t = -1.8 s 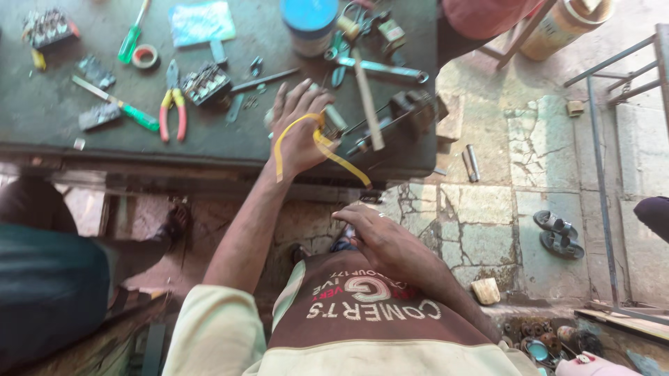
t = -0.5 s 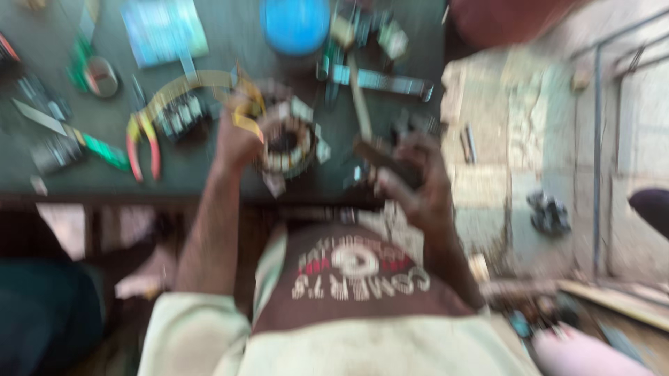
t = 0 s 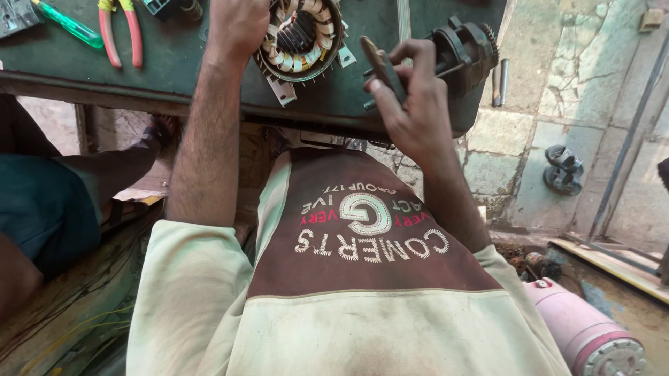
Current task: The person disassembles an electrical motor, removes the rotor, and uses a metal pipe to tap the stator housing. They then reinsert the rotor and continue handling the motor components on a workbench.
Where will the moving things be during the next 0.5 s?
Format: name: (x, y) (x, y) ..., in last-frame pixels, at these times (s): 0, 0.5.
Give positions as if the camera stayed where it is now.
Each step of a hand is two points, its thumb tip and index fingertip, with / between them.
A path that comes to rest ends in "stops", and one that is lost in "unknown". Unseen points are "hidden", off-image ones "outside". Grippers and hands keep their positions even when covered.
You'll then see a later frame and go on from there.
dark flat metal bar: (383, 69) (354, 55)
right hand: (378, 77)/(393, 55) (353, 68)/(368, 58)

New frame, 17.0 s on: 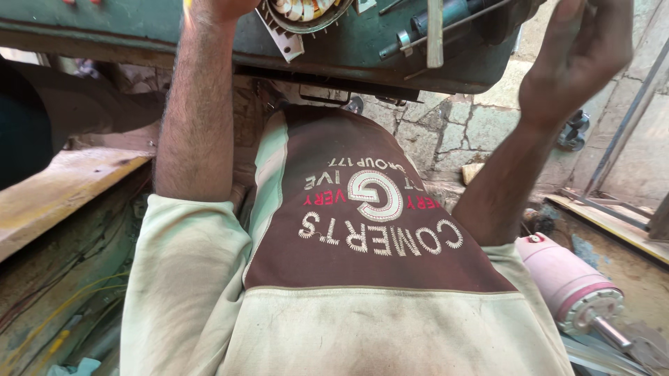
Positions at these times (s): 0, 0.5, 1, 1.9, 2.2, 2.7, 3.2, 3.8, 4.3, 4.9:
finned stator housing with yellow wires: hidden hidden outside (403, 75) (392, 74) (359, 116) (345, 129) (344, 135) (347, 131) (328, 59)
right hand: outside (337, 80)/(380, 10) (382, 27)/outside (466, 141)/(494, 132) (447, 172)/(495, 134) (400, 211)/(464, 179) (390, 214)/(448, 187) (393, 223)/(443, 203) (398, 226)/(451, 195) (387, 82)/(386, 42)

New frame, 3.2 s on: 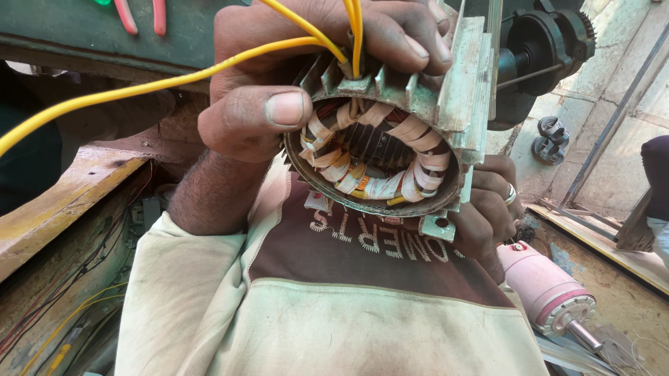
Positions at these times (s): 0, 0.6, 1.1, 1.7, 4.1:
finned stator housing with yellow wires: (376, 141) (372, 145) (370, 140) (347, 71) (318, 62)
left hand: (285, 111)/(392, 58) (288, 102)/(385, 55) (290, 92)/(364, 53) (342, 76)/(345, 11) (288, 59)/(302, 10)
right hand: (400, 215)/(454, 192) (401, 223)/(449, 206) (405, 225)/(456, 199) (393, 91)/(396, 56) unknown

